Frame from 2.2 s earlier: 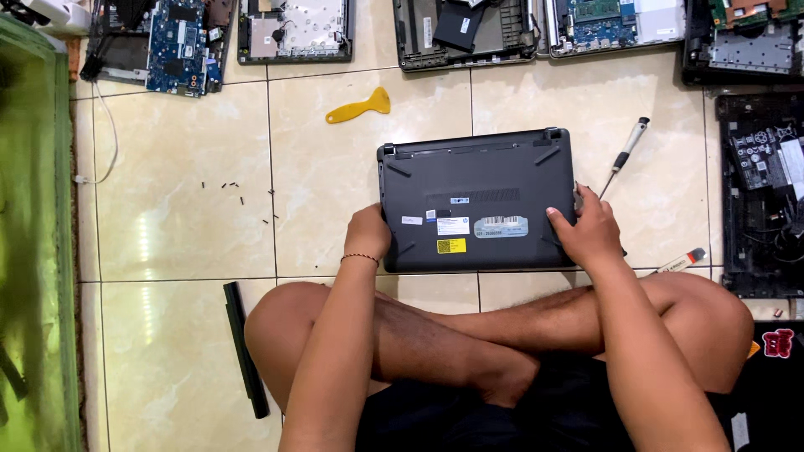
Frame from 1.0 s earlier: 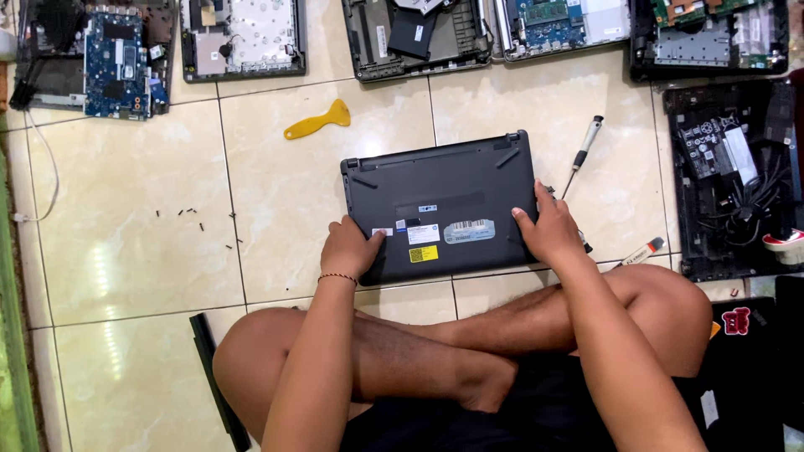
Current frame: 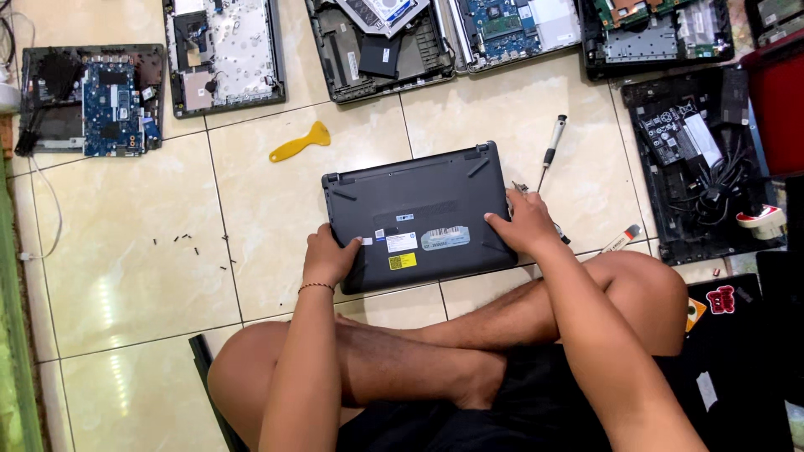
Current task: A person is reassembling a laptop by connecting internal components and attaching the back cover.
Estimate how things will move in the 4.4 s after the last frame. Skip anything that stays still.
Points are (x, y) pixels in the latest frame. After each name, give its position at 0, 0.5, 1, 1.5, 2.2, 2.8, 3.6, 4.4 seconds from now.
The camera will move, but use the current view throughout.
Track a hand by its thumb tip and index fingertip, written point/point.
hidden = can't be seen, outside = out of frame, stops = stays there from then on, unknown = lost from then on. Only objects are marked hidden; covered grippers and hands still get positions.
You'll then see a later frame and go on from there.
black laptop back cover with stickers: (420, 217) (420, 219) (419, 220) (421, 221) (419, 228) (416, 230) (419, 226) (291, 190)
left hand: (358, 239)/(328, 230) (362, 243)/(330, 228) (351, 238)/(329, 230) (346, 238)/(332, 235) (346, 244)/(329, 238) (329, 229)/(327, 240) (333, 229)/(327, 239) (276, 211)/(301, 222)
right hand: (487, 216)/(507, 193) (496, 205)/(509, 196) (503, 197)/(510, 196) (500, 199)/(505, 194) (495, 213)/(504, 193) (489, 214)/(501, 196) (478, 211)/(506, 185) (514, 196)/(523, 178)

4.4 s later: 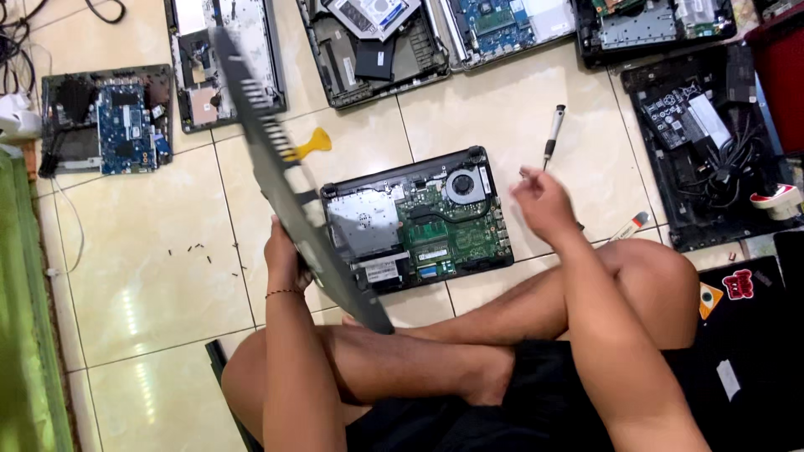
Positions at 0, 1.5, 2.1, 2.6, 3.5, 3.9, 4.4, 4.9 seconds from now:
black laptop back cover with stickers: (291, 195) (161, 321) (166, 318) (170, 318) (172, 316) (173, 313) (173, 311) (415, 206)
left hand: (277, 216)/(303, 226) (289, 221)/(290, 230) (294, 220)/(292, 226) (296, 217)/(292, 226) (297, 217)/(294, 224) (300, 217)/(300, 225) (288, 201)/(312, 217) (303, 201)/(328, 219)
right hand: (511, 189)/(520, 171) (473, 225)/(492, 183) (472, 212)/(494, 182) (471, 205)/(493, 182) (464, 201)/(494, 185) (476, 196)/(495, 184) (485, 197)/(495, 186) (517, 171)/(505, 168)

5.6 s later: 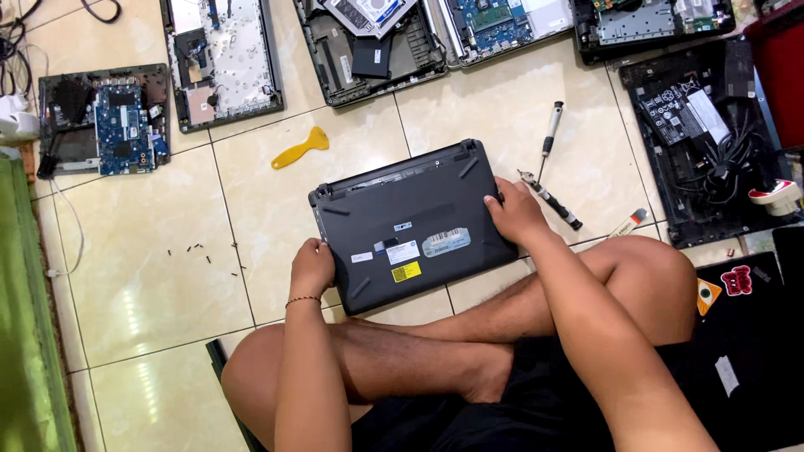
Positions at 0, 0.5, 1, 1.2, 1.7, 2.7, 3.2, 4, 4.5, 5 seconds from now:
left hand: (323, 247)/(331, 253) (318, 247)/(327, 256) (331, 244)/(329, 252) (334, 247)/(331, 255) (340, 243)/(328, 250) (333, 238)/(328, 247) (328, 235)/(323, 241) (336, 242)/(309, 212) (382, 230)/(334, 201) (442, 283)/(421, 216)
right hand: (485, 198)/(496, 180) (494, 193)/(495, 169) (490, 192)/(491, 168) (486, 195)/(491, 168) (475, 203)/(489, 165) (474, 203)/(492, 171) (476, 199)/(492, 168) (469, 206)/(491, 171) (454, 209)/(481, 169) (464, 233)/(501, 206)

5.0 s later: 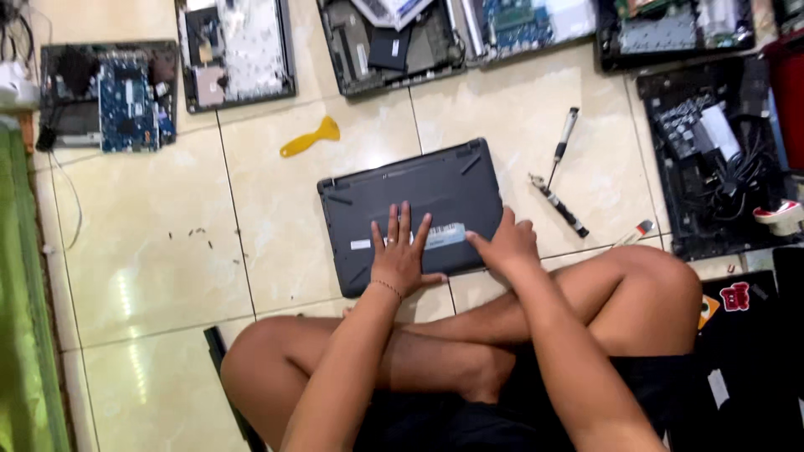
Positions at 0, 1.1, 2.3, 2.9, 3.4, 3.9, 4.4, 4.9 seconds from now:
black laptop back cover with stickers: (413, 217) (408, 216) (411, 225) (408, 218) (411, 201) (419, 189) (432, 180) (417, 187)
laptop body with green motherboard: (413, 218) (410, 220) (413, 227) (409, 221) (411, 206) (420, 199) (433, 189) (418, 195)
left hand: (446, 283)/(428, 215) (436, 277)/(455, 243) (449, 285)/(475, 260) (447, 269)/(466, 248) (402, 238)/(408, 215) (428, 211)/(419, 194) (439, 203)/(428, 183) (354, 229)/(337, 206)
right hand: (470, 234)/(508, 210) (460, 237)/(471, 250) (468, 197)/(477, 225) (487, 174)/(481, 194) (488, 200)/(481, 208) (544, 151)/(540, 156) (457, 195)/(463, 161) (444, 203)/(445, 172)

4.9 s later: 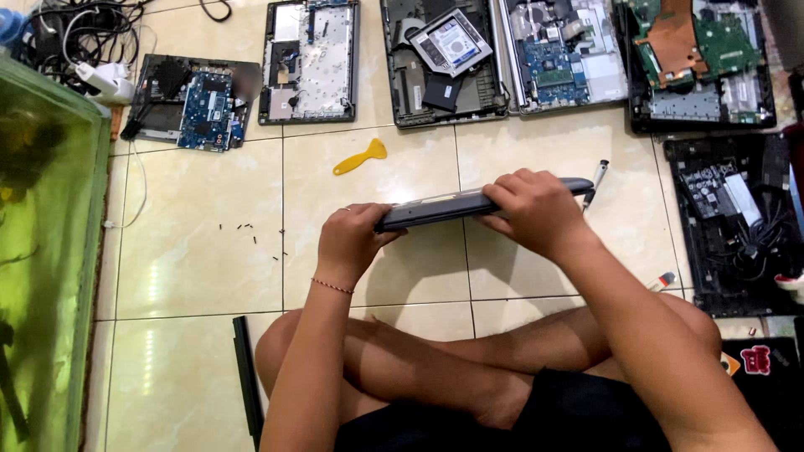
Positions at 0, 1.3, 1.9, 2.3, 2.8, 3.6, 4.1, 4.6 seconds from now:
black laptop back cover with stickers: (462, 202) (470, 197) (470, 200) (471, 181) (470, 187) (472, 239) (468, 239) (466, 222)
laptop body with green motherboard: (462, 210) (470, 210) (470, 213) (471, 191) (470, 195) (473, 242) (468, 242) (466, 223)
left hand: (399, 232)/(388, 209) (409, 232)/(386, 191) (431, 234)/(425, 209) (458, 194)/(430, 182) (434, 211)/(417, 184) (402, 278)/(411, 258) (409, 243)/(386, 256) (375, 241)/(372, 236)
right hand: (484, 220)/(489, 193) (500, 215)/(515, 191) (492, 221)/(500, 202) (472, 196)/(493, 174) (478, 198)/(495, 178) (513, 267)/(499, 254) (508, 276)/(492, 262) (505, 256)/(481, 240)

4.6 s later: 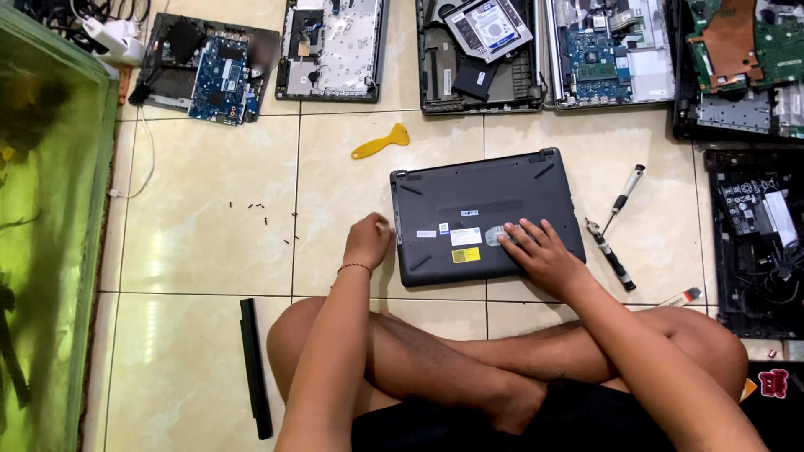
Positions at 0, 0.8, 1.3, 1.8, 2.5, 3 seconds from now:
black laptop back cover with stickers: (485, 217) (484, 209) (480, 204) (481, 207) (474, 207) (471, 203)
laptop body with green motherboard: (485, 218) (484, 211) (480, 206) (481, 208) (474, 208) (471, 204)
left hand: (388, 229)/(385, 224) (391, 228)/(398, 198) (391, 225)/(397, 196) (394, 221)/(397, 200) (395, 239)/(395, 204) (450, 255)/(439, 210)
right hand: (523, 255)/(500, 237) (518, 245)/(536, 205) (513, 246)/(546, 201) (516, 253)/(547, 206) (523, 248)/(547, 207) (505, 227)/(534, 182)

